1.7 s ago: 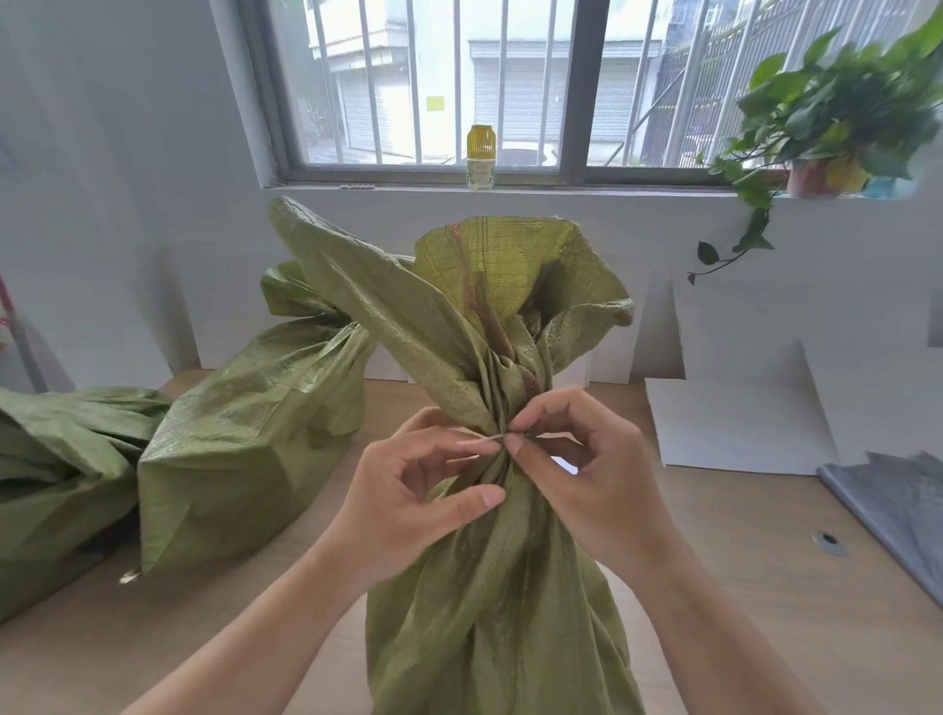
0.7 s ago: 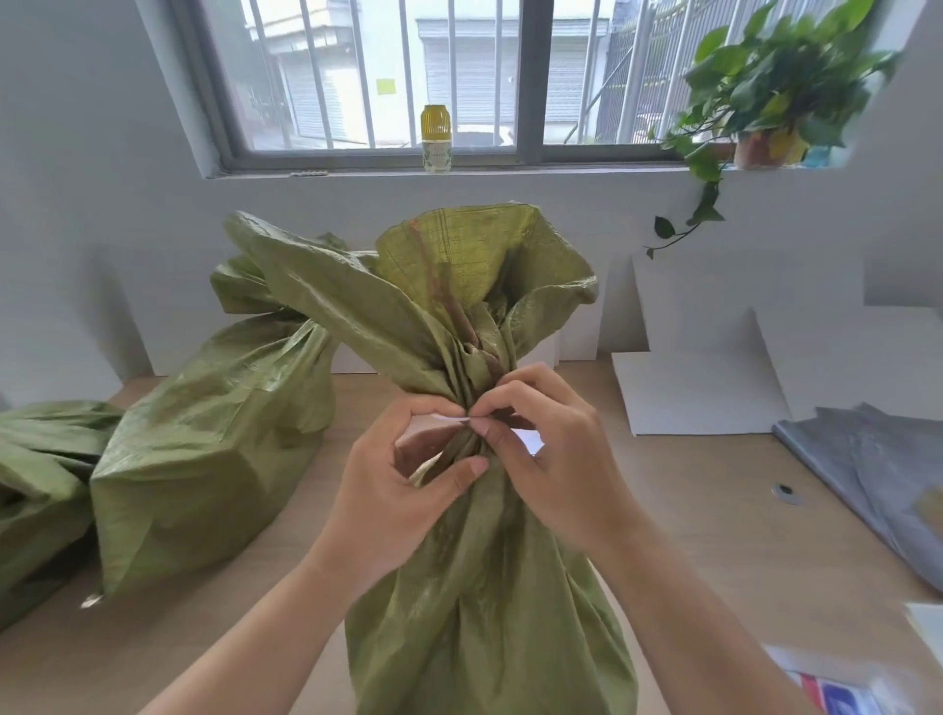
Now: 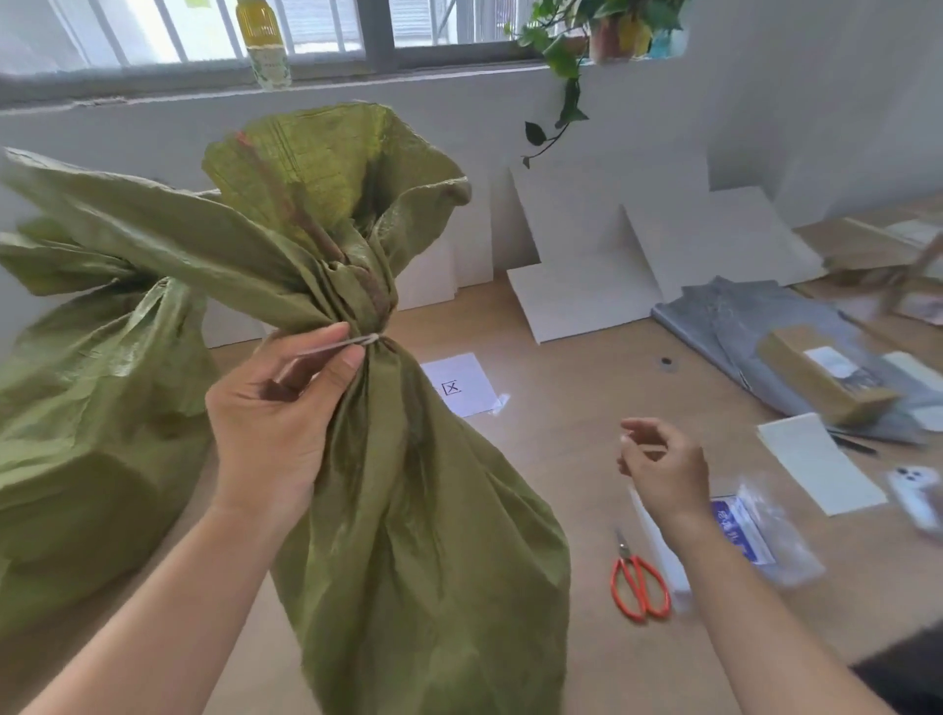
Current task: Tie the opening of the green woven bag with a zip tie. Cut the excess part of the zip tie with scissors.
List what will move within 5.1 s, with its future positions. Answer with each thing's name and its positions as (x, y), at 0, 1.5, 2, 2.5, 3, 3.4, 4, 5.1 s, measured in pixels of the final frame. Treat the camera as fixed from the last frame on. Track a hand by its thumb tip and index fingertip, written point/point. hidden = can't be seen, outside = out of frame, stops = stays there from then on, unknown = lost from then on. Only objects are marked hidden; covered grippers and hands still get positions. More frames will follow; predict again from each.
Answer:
green woven bag: (390, 450) (372, 491) stops
white zip tie: (368, 339) (302, 361) (302, 361) (302, 361) (302, 361) (307, 360) (296, 363) (282, 364)
red-handled scissors: (635, 578) (636, 558) (651, 463) (594, 414) (296, 408) (327, 368) (360, 364) (328, 350)
left hand: (358, 357)/(340, 332) (623, 519)/(599, 475) (598, 476)/(578, 430) (447, 439)/(430, 385) (151, 409)/(153, 378) (255, 378)/(249, 405) (237, 370)/(245, 376) (244, 336)/(247, 347)
right hand: (624, 442)/(620, 430) (615, 578)/(628, 589) (599, 473)/(598, 469) (511, 414)/(502, 405) (349, 385)/(358, 381) (388, 380)/(407, 360) (427, 369)/(416, 332) (399, 355)/(381, 318)

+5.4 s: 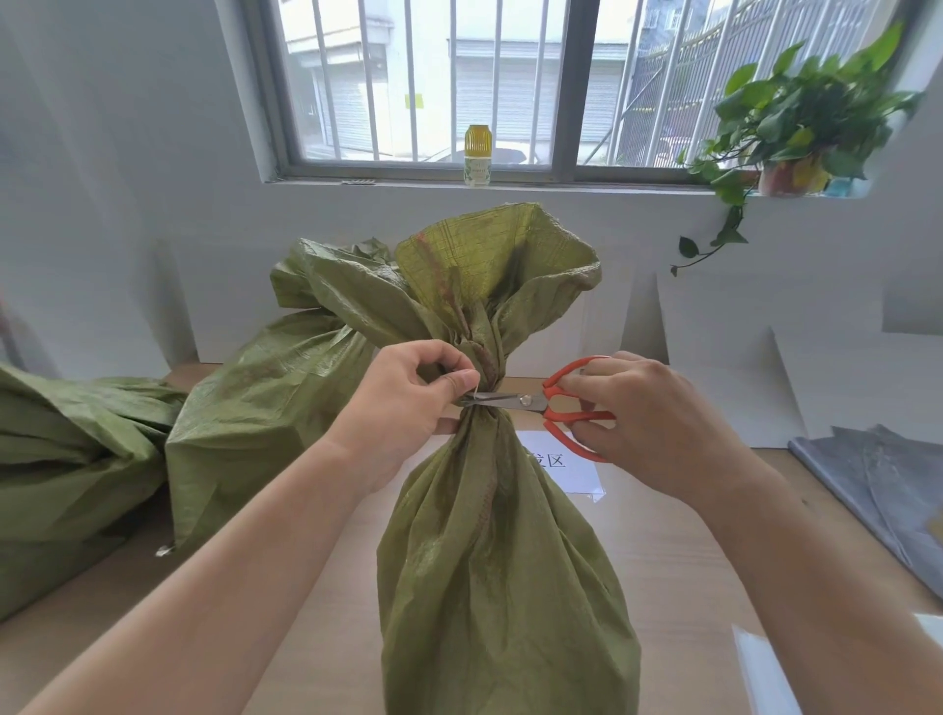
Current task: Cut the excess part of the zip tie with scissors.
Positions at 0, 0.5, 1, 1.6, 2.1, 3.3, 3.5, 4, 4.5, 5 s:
red-handled scissors: (545, 402) (550, 404) (573, 394) (593, 435) (647, 476) (748, 637) (736, 672) outside outside outside
white zip tie tail piece: hidden hidden (457, 359) (440, 400) (559, 438) (692, 620) (697, 647) (708, 707) outside outside
left hand: (474, 374)/(475, 381) (473, 370)/(473, 378) (444, 351)/(444, 357) (423, 410)/(422, 412) (530, 445)/(531, 439) (677, 612)/(683, 617) (672, 649)/(683, 649) outside/(703, 711) (719, 651)/(727, 664) (733, 473)/(718, 453)
right hand: (566, 420)/(556, 384) (567, 418)/(558, 383) (582, 418)/(583, 401) (574, 444)/(586, 447) (610, 482)/(628, 475) (724, 661)/(744, 662) (723, 693)/(741, 691) outside (746, 684)/(740, 695) (774, 477)/(736, 489)

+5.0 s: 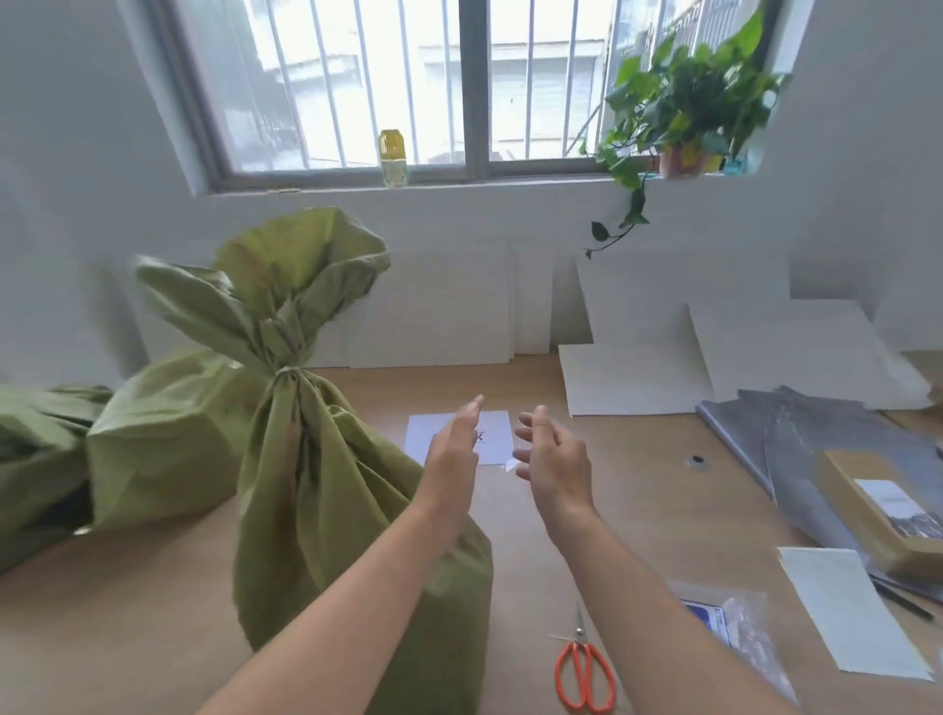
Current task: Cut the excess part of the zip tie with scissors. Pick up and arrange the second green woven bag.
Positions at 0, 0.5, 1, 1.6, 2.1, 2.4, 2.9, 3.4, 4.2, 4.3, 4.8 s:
green woven bag: (332, 472) (332, 472) (334, 462) (379, 395) (418, 315) (463, 298) (540, 320) (582, 361) (558, 393) stops
white zip tie: (286, 370) (286, 370) (286, 370) (331, 275) (396, 193) (441, 184) (523, 205) (563, 246) (534, 262) stops
left hand: (478, 400)/(490, 391) (190, 349)/(223, 338) (281, 421)/(294, 403) (324, 316)/(333, 312) (391, 231)/(395, 229) (438, 218)/(441, 218) (511, 235)/(516, 238) (549, 272)/(556, 278) (528, 284)/(514, 286) (515, 281)/(508, 289) (420, 273)/(427, 279)
right hand: (539, 407)/(513, 421) (346, 336)/(331, 358) (273, 435)/(296, 379) (328, 325)/(339, 312) (398, 239)/(396, 231) (444, 224)/(440, 212) (518, 238)/(516, 222) (561, 277)/(561, 268) (549, 277)/(566, 262) (540, 270)/(550, 261) (472, 256)/(480, 259)

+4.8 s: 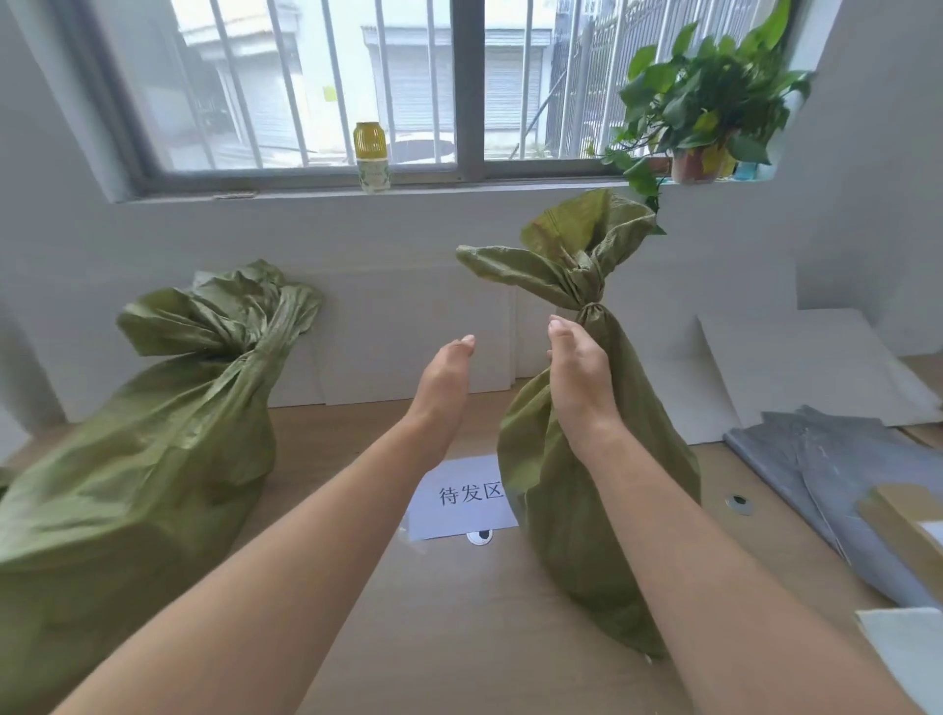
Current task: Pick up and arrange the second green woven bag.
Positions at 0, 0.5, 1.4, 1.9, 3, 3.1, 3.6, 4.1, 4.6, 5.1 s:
green woven bag: (155, 464) (155, 464) (155, 464) (155, 464) (172, 432) (162, 427) (87, 410) (68, 468) outside (73, 620)
left hand: (468, 338)/(466, 337) (180, 415)/(213, 403) outside/(44, 395) (100, 359)/(127, 366) (174, 356)/(180, 363) (160, 354)/(172, 358) (96, 335)/(113, 317) (7, 360)/(51, 353) outside outside/(6, 414)
right hand: (554, 321)/(547, 314) (304, 398)/(308, 388) (142, 370)/(135, 379) (191, 364)/(235, 362) (215, 350)/(218, 357) (202, 336)/(212, 350) (119, 313)/(130, 320) (75, 321)/(87, 334) (101, 396)/(133, 400) (241, 475)/(320, 416)

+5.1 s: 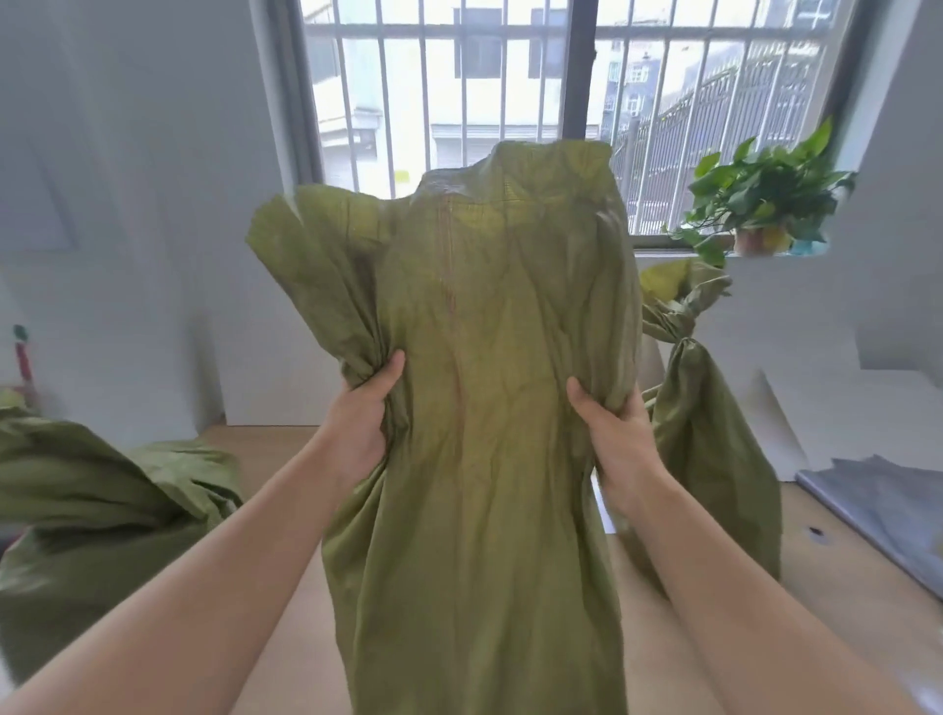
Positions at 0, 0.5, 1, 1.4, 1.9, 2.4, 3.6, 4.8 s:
green woven bag: (479, 442) (517, 421) (499, 413) (485, 415) (481, 423) (490, 442) (496, 445) (507, 477)
left hand: (409, 352)/(404, 356) (369, 303)/(376, 270) (342, 271)/(338, 275) (292, 297)/(300, 269) (366, 235)/(387, 256) (426, 286)/(440, 283) (486, 259)/(500, 265) (524, 437)/(529, 447)
right hand: (564, 377)/(587, 358) (639, 279)/(625, 281) (653, 229)/(657, 230) (680, 240)/(669, 222) (604, 239)/(610, 215) (534, 264)/(523, 265) (456, 259)/(448, 262) (472, 286)/(466, 271)

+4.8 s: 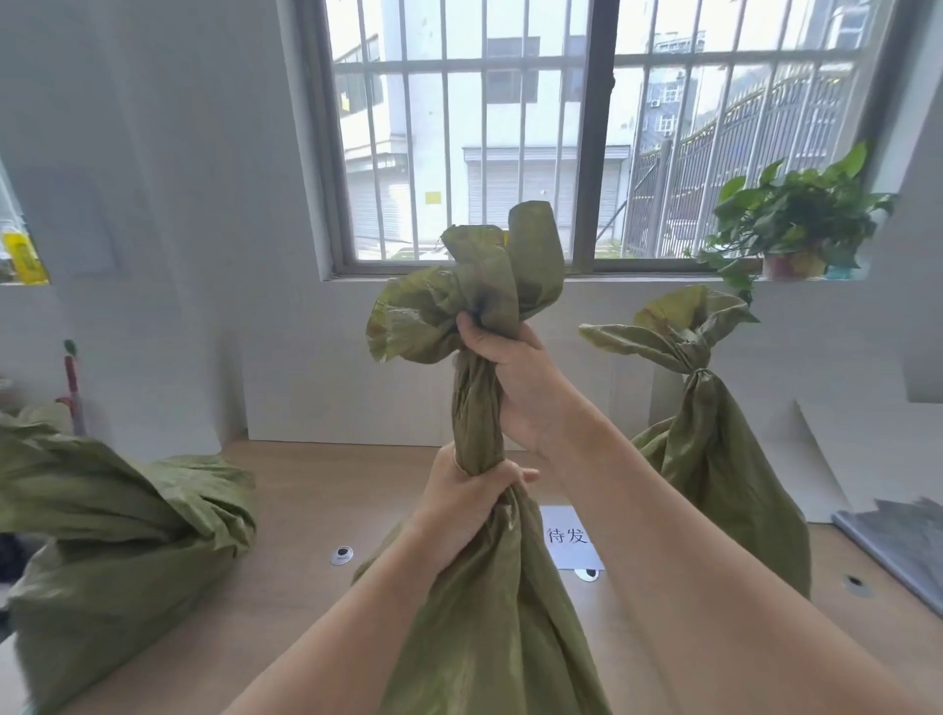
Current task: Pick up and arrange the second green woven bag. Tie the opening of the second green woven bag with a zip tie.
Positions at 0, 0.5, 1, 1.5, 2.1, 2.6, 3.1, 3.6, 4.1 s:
green woven bag: (489, 516) (508, 545) (494, 546) (575, 572) (725, 622) (764, 672) (817, 680) (823, 680) (819, 690)
left hand: (511, 474)/(515, 484) (529, 480)/(510, 498) (531, 450)/(514, 496) (631, 469)/(644, 507) (824, 550)/(834, 579) (937, 673)/(940, 697) outside outside outside
right hand: (455, 322)/(453, 306) (502, 322)/(503, 357) (498, 346)/(492, 353) (713, 429)/(658, 434) (899, 546)/(843, 524) outside outside outside outside

